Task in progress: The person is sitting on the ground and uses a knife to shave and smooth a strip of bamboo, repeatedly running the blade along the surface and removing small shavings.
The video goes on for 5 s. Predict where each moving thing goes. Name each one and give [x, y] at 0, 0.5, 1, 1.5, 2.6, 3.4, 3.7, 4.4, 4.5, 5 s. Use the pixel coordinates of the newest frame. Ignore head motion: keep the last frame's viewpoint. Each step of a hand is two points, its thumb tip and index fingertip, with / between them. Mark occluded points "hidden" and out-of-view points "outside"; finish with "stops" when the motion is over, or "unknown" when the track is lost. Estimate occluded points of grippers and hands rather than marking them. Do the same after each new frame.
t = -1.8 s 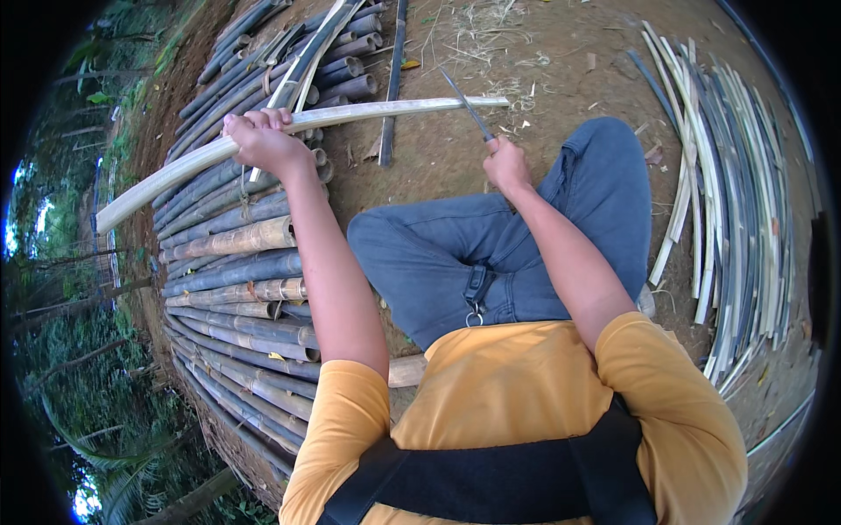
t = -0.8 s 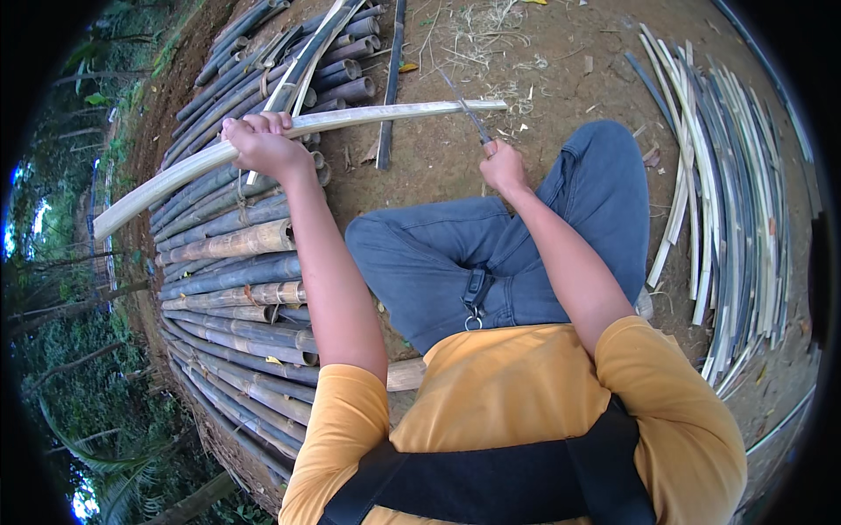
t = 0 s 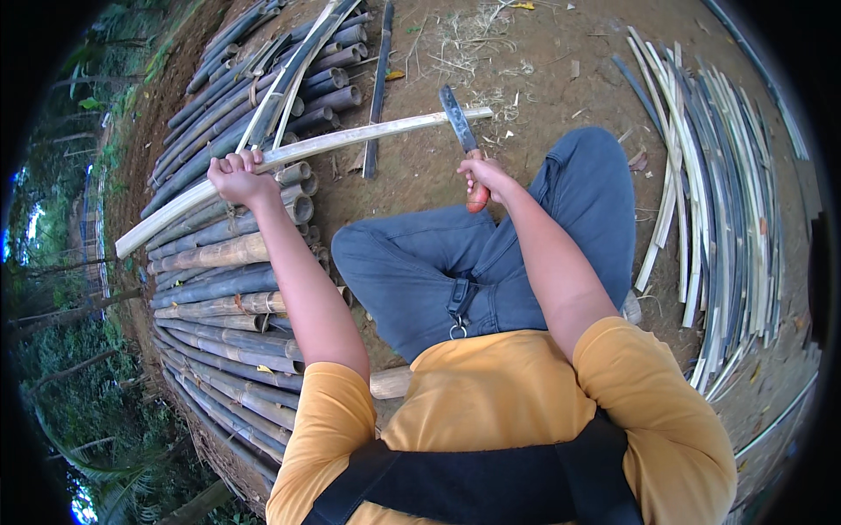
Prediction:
long pale bamboo strip: [305, 147] [296, 141] [288, 140] [284, 144] [277, 151] [281, 153] [280, 153] [280, 155] [283, 151] [273, 160]
knife with wooden handle: [465, 139] [481, 139] [484, 139] [469, 137] [458, 134] [460, 142] [451, 138] [440, 145] [454, 142] [458, 144]
left hand: [213, 160]/[228, 172] [211, 148]/[230, 158] [211, 143]/[230, 155] [206, 151]/[226, 159] stops
right hand: [459, 167]/[466, 166] [482, 170]/[487, 170] [481, 173]/[480, 172] [474, 179]/[477, 177] [465, 172]/[478, 171] [475, 171]/[481, 170] [469, 166]/[475, 166] [467, 172]/[474, 170] [471, 171]/[478, 170] [476, 171]/[482, 170]

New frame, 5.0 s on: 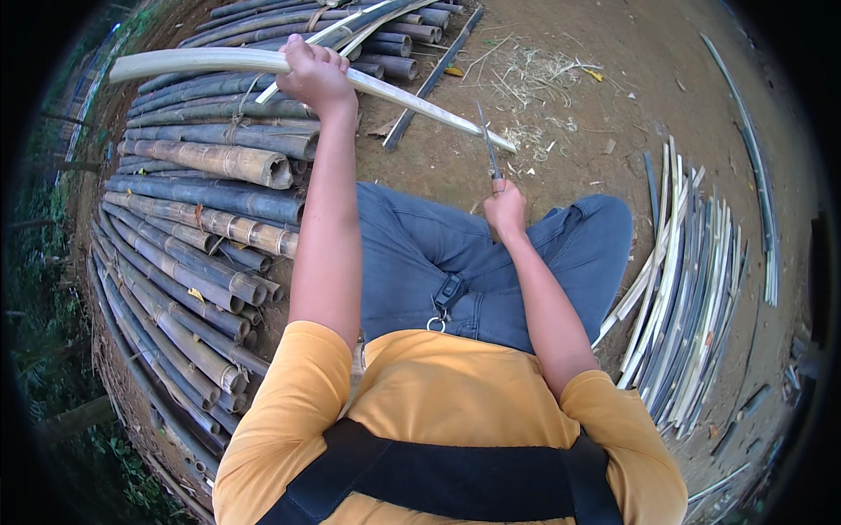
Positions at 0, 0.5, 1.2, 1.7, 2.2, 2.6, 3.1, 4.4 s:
long pale bamboo strip: [355, 79] [355, 81] [342, 99] [344, 102] [352, 91] [350, 93] [352, 94] [372, 77]
left hand: [293, 36]/[308, 56] [291, 39]/[307, 56] [275, 64]/[290, 80] [271, 70]/[287, 87] [276, 54]/[290, 72] [272, 59]/[287, 77] [273, 59]/[286, 76] [296, 26]/[310, 49]
right hand: [496, 188]/[500, 190] [499, 183]/[500, 187] [499, 181]/[502, 181] [503, 174]/[508, 174] [489, 178]/[493, 183] [488, 179]/[490, 186] [485, 180]/[489, 183] [496, 180]/[499, 181]

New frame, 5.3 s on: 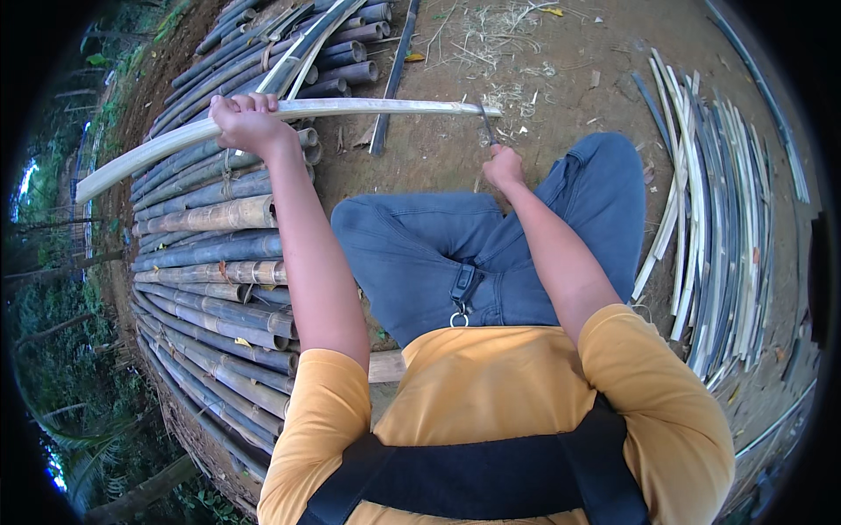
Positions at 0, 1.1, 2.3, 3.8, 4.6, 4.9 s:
long pale bamboo strip: [305, 108] [301, 104] [323, 54] [309, 87] [318, 74] [331, 85]
knife with wooden handle: [489, 131] [493, 135] [545, 103] [486, 101] [527, 81] [499, 92]
left hand: [216, 100]/[237, 111] [223, 87]/[244, 101] [233, 22]/[254, 45] [209, 96]/[213, 99] [175, 111]/[205, 119] [237, 87]/[265, 113]
right hand: [488, 156]/[493, 156] [488, 163]/[494, 163] [523, 138]/[532, 138] [496, 140]/[502, 137] [517, 127]/[526, 128] [503, 136]/[513, 136]

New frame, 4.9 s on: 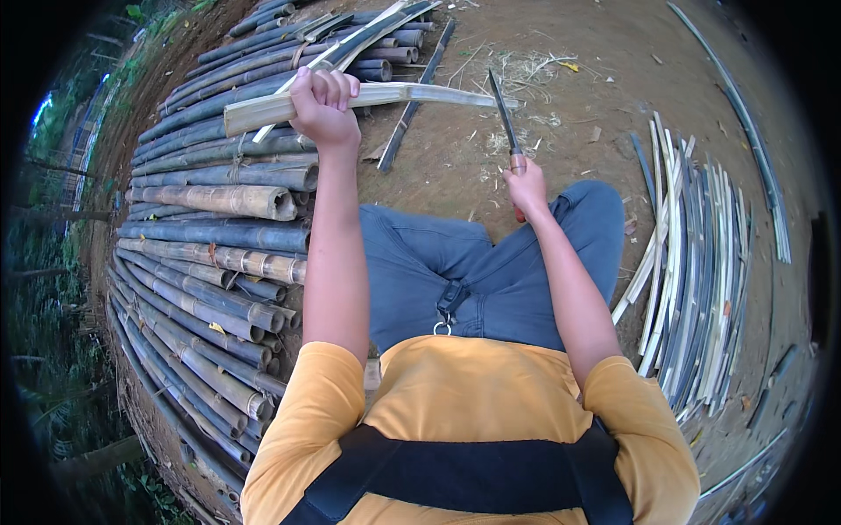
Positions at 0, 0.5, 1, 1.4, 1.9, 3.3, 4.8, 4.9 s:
long pale bamboo strip: [378, 93] [374, 122] [361, 124] [361, 124] [360, 120] [371, 115] stops
knife with wooden handle: [509, 131] [458, 143] [448, 139] [453, 136] [460, 127] [457, 138] [473, 129] [466, 124]
left hand: [299, 70]/[315, 101] [284, 125]/[303, 153] [288, 118]/[313, 142] [296, 112]/[321, 138] [295, 107]/[319, 131] [294, 108]/[316, 135] [294, 107]/[309, 136] [291, 110]/[306, 138]
right hand: [504, 172]/[513, 173] [477, 188]/[482, 182] [467, 186]/[472, 177] [474, 184]/[480, 177] [478, 172]/[483, 165] [478, 180]/[484, 173] [496, 173]/[498, 167] [495, 167]/[498, 163]

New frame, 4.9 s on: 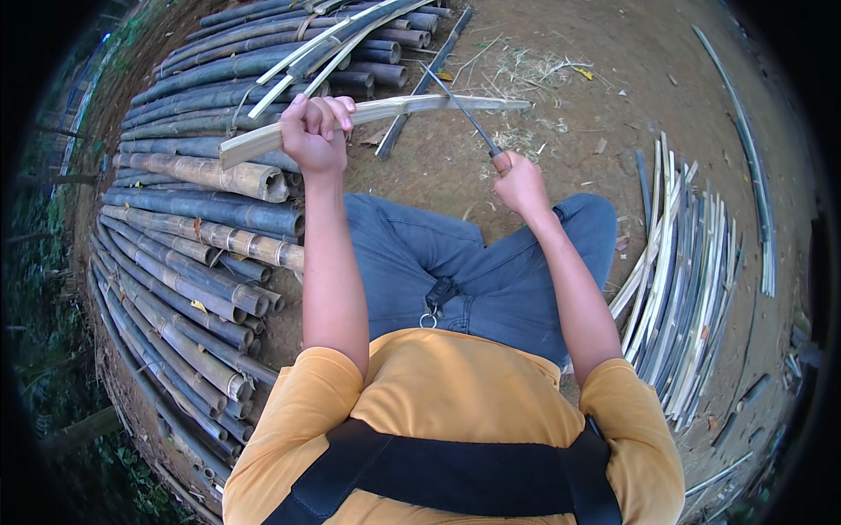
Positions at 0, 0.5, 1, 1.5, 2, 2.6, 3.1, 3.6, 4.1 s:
long pale bamboo strip: [388, 106] [384, 109] [394, 110] [401, 106] [406, 101] [404, 103] [392, 99] stops
knife with wooden handle: [477, 126] [446, 130] [473, 124] [491, 124] [482, 130] [486, 127] [479, 123] [501, 126] [497, 131]
left hand: [298, 98]/[311, 131] [296, 104]/[308, 135] [312, 97]/[321, 133] [316, 94]/[325, 129] [312, 92]/[321, 128] [314, 92]/[322, 129] [285, 88]/[304, 121] [277, 89]/[299, 120] [275, 93]/[297, 123]
right hand: [501, 175]/[503, 170] [489, 176]/[490, 171] [500, 163]/[503, 163] [505, 165]/[507, 164] [498, 171]/[501, 167] [505, 160]/[508, 160] [494, 166]/[497, 160] [506, 157]/[509, 159] [504, 157]/[507, 162]

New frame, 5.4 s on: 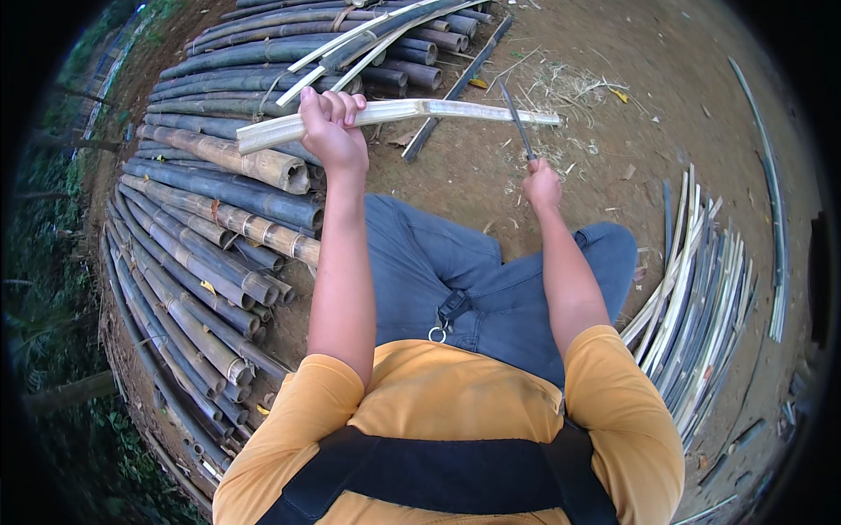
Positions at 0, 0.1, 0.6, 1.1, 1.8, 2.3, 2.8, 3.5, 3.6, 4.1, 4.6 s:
long pale bamboo strip: [405, 108] [410, 111] [411, 101] [400, 106] [408, 103] [417, 105] [427, 109] [425, 107] stops
knife with wooden handle: [520, 133] [537, 143] [503, 131] [493, 125] [526, 133] [497, 134] [505, 136] [507, 134] [513, 130] [525, 132] [537, 141]
left hand: [303, 90]/[324, 120] [304, 92]/[326, 122] [304, 79]/[325, 108] [288, 96]/[309, 118] [296, 90]/[309, 118] [313, 88]/[328, 118] [329, 89]/[340, 121] [320, 88]/[333, 120] [319, 86]/[332, 118] [313, 87]/[324, 117] [309, 85]/[322, 114]
right hand: [534, 166]/[538, 169] [539, 167]/[542, 171] [520, 167]/[525, 165] [522, 155]/[528, 157] [539, 160]/[541, 163] [520, 179]/[523, 173] [527, 180]/[530, 175] [528, 168]/[531, 169] [531, 167]/[533, 169] stops

